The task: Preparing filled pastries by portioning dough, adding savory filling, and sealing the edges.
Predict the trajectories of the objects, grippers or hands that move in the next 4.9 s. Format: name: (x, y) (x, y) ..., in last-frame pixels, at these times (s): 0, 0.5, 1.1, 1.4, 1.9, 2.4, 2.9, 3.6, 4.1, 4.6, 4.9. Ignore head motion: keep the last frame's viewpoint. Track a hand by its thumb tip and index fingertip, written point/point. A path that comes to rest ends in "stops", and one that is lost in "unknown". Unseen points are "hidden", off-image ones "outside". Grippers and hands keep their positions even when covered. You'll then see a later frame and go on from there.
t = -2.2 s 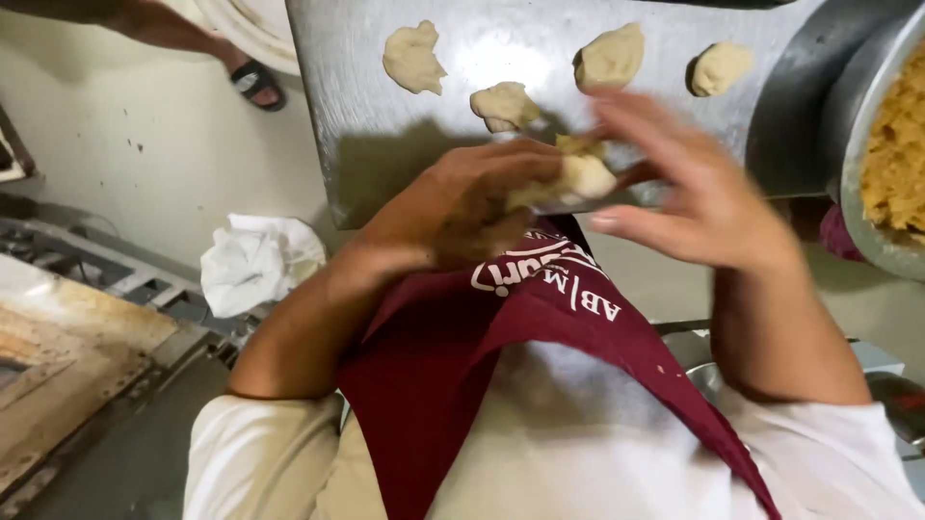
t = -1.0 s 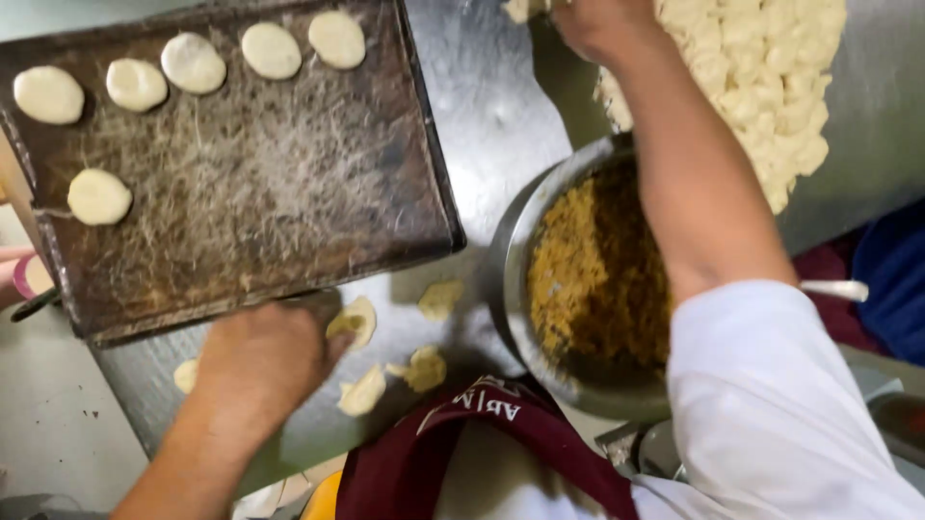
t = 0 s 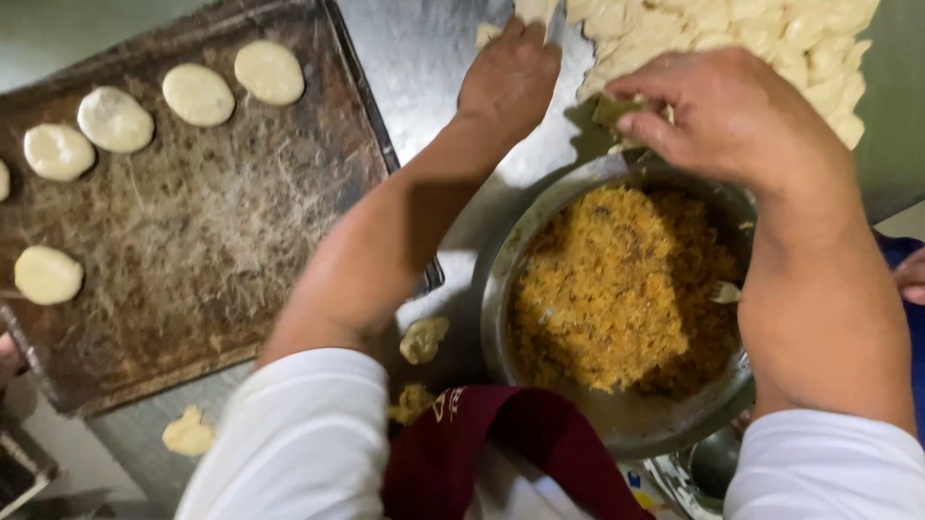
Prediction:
dough piece: (341, 368) (341, 368) (341, 368) (341, 368) (341, 368) (341, 368) (341, 368) (344, 372) (419, 384) (356, 415) (359, 433)
dough piece: hidden hidden hidden outside outside (579, 405) (475, 358) stops
dough piece: (361, 433) (361, 433) (361, 433) (361, 433) (361, 433) (361, 433) (361, 433) (361, 433) (304, 386) stops
dough piece: (285, 426) (285, 426) (285, 426) (285, 426) (285, 426) (285, 426) (285, 426) (259, 416) (244, 407) stops
dough piece: hidden hidden hidden outside (130, 492) (204, 481) (269, 471) (210, 491) stops
left hand: (524, 82)/(542, 65) outside outside/(89, 518) outside outside (212, 504)/(208, 492) (260, 509)/(242, 501) (253, 475)/(269, 442) (294, 468)/(317, 419) (361, 493)/(371, 455) (351, 517)/(364, 490)
right hand: (624, 123)/(611, 84) (556, 16)/(570, 16) (379, 232)/(366, 220) outside outside (565, 437)/(564, 420) (437, 436)/(419, 414) (351, 423)/(332, 411) (394, 444)/(389, 419) (331, 439)/(325, 422) (319, 453)/(309, 438)

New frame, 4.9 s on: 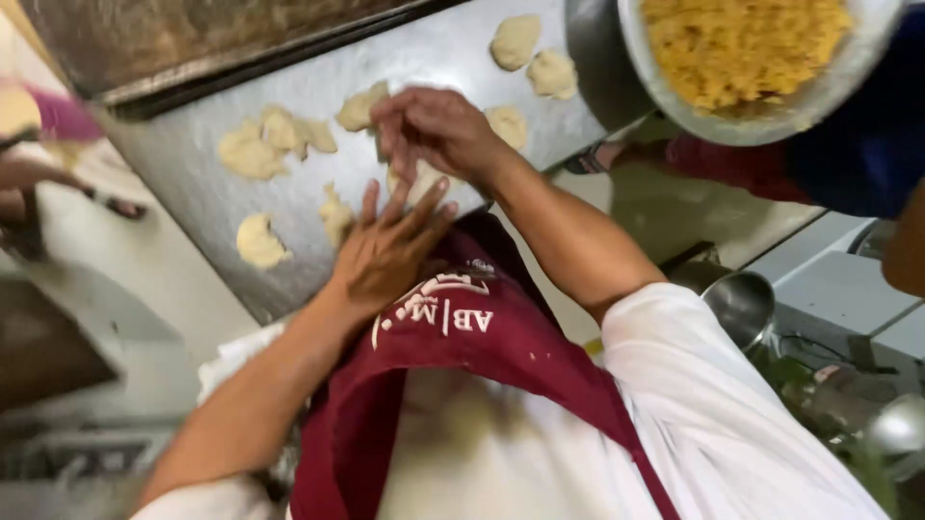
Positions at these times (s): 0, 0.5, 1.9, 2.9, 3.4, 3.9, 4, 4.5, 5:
metal fork: hidden hidden (683, 54) (758, 34) (726, 63) stops
dough piece: (422, 183) (442, 169) (404, 75) outside (480, 107) (442, 174) (445, 174) (435, 171) (363, 98)
left hand: (430, 247)/(446, 207) (428, 186)/(417, 175) (419, 80)/(402, 48) outside (510, 131)/(473, 71) (444, 177)/(433, 167) (442, 174)/(436, 178) (421, 168)/(407, 135) (257, 229)/(222, 196)

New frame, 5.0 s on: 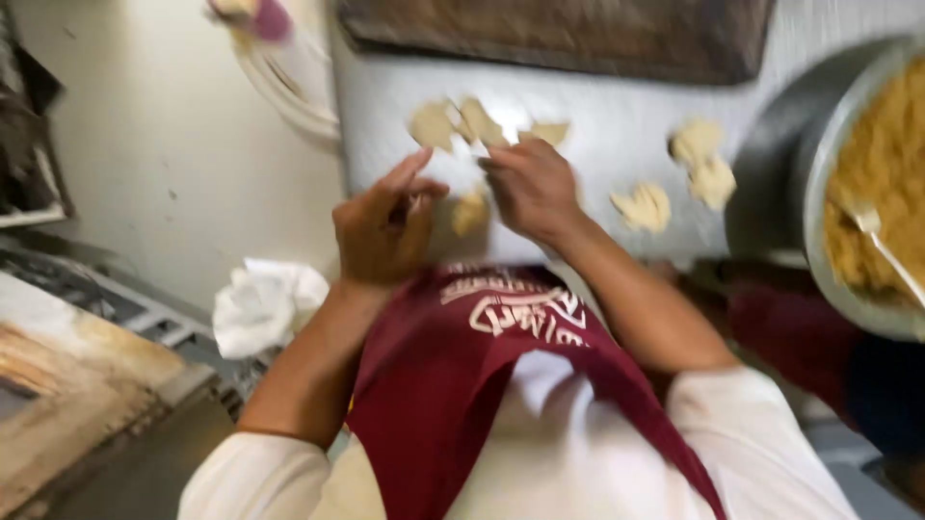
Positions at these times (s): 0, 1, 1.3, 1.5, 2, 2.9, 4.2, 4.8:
metal fork: (885, 246) (885, 246) (885, 246) (885, 246) (885, 246) (859, 223) (886, 213) (899, 253)
dough piece: (545, 115) outside stops
dough piece: (695, 140) (695, 140) (695, 140) (683, 138) (589, 208) (605, 222) (916, 202) (793, 189)
left hand: (427, 185)/(423, 146) (264, 92)/(268, 62) (400, 128)/(410, 118) (518, 199)/(538, 188) (584, 257)/(601, 225) (577, 229)/(574, 221) (916, 186)/(896, 180) (801, 187)/(791, 157)
right hand: (497, 170)/(484, 160) outside (721, 167)/(739, 141) (677, 153)/(710, 121) (646, 164)/(623, 163) (891, 277)/(887, 268) outside (848, 179)/(836, 176)

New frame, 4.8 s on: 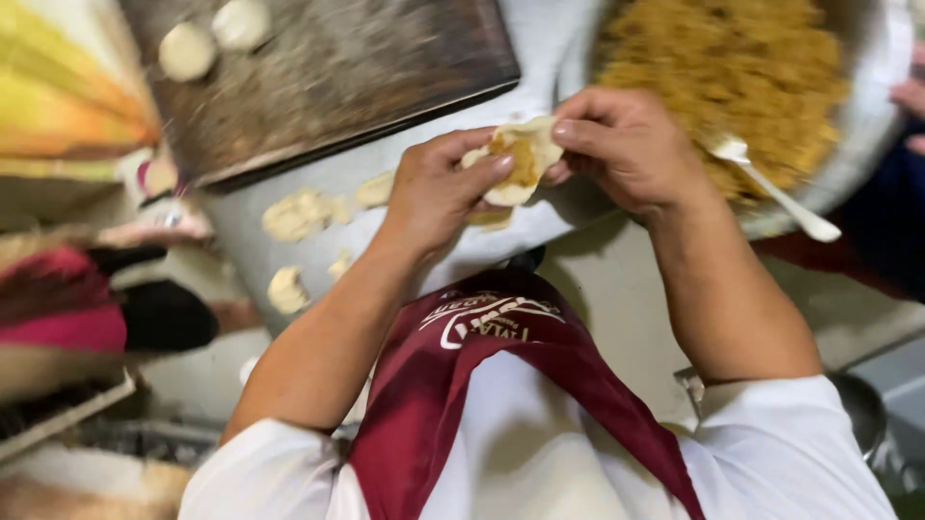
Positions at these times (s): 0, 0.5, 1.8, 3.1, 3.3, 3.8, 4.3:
metal fork: (766, 185) (766, 185) (766, 185) (766, 185) (766, 185) (766, 185) (740, 140)
dough piece: (516, 159) (371, 213) hidden hidden hidden hidden hidden
dough piece: (528, 159) (528, 159) (528, 159) (474, 167) (417, 219) (418, 225) (445, 221)
left hand: (512, 156)/(510, 132) (373, 236)/(367, 193) (279, 271)/(263, 250) (302, 255)/(305, 239) (399, 272)/(400, 245) (454, 299)/(437, 241) (433, 222)/(426, 204)
right hand: (549, 132)/(548, 132) (389, 218)/(383, 205) (319, 234)/(303, 227) (477, 184)/(477, 158) (425, 239)/(419, 202) (386, 176)/(378, 166) (764, 168)/(793, 153)

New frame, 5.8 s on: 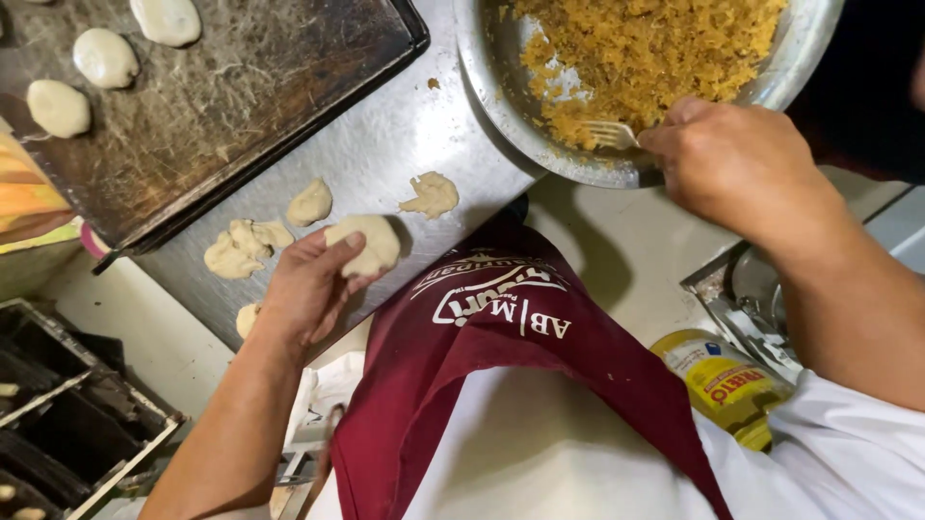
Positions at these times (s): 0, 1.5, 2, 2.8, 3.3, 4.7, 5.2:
metal fork: (614, 136) (475, 137) stops
dough piece: (363, 244) (272, 275) (315, 265) (290, 272) (341, 254) hidden hidden
dough piece: (308, 202) (308, 202) (308, 202) (308, 202) (308, 202) (350, 219) (355, 224)
left hand: (363, 242)/(376, 233) (311, 288)/(290, 214) (335, 247)/(348, 247) (314, 276)/(238, 253) (264, 279)/(239, 250) (369, 262)/(357, 230) (387, 289)/(359, 238)
right hand: (681, 153)/(647, 151) (340, 240)/(329, 225) (352, 246)/(326, 237) (343, 245)/(320, 244) (344, 227)/(330, 214) (328, 206)/(316, 187) (310, 169)/(302, 167)

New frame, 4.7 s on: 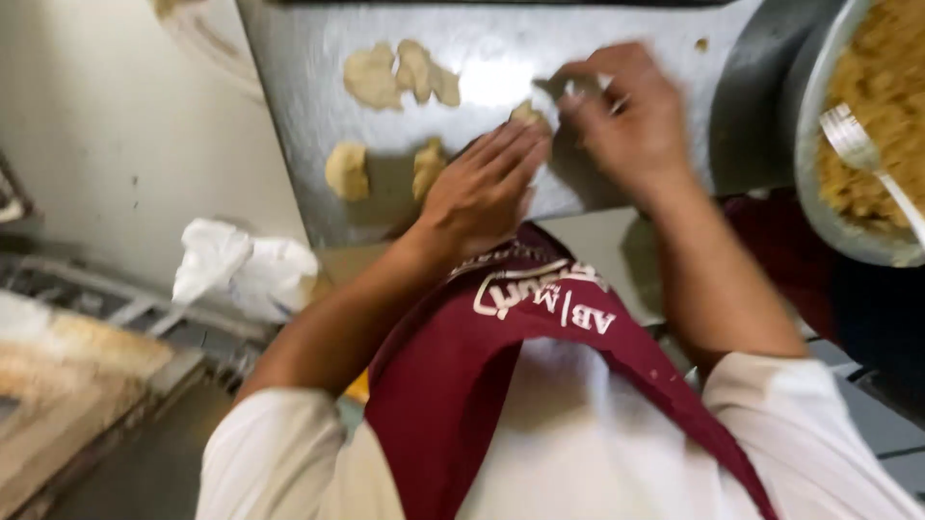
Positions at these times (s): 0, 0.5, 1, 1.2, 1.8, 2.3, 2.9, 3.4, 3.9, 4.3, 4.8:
metal fork: (870, 166) (870, 166) (855, 152) (846, 136) (796, 139) (860, 152) (867, 165) stops
dough piece: (529, 118) (527, 127) (537, 152) (545, 134) (578, 96) (822, 116) (707, 91) (362, 103) (369, 47) (429, 70) (516, 131)
left hand: (526, 176)/(539, 136) (521, 213)/(530, 145) (525, 155)/(529, 134) (548, 122)/(554, 118) (598, 106)/(598, 92) (903, 77)/(860, 94) (746, 145)/(749, 75) (380, 153)/(365, 71) (362, 74)/(372, 6) (435, 100)/(430, 21) (519, 139)/(518, 84)
right hand: (561, 93)/(561, 64) (594, 42)/(574, 32) (908, 198)/(884, 194) (871, 196)/(860, 188) (867, 192)/(821, 194) outside (893, 101)/(914, 71) outside outside outside (550, 128)/(540, 107)

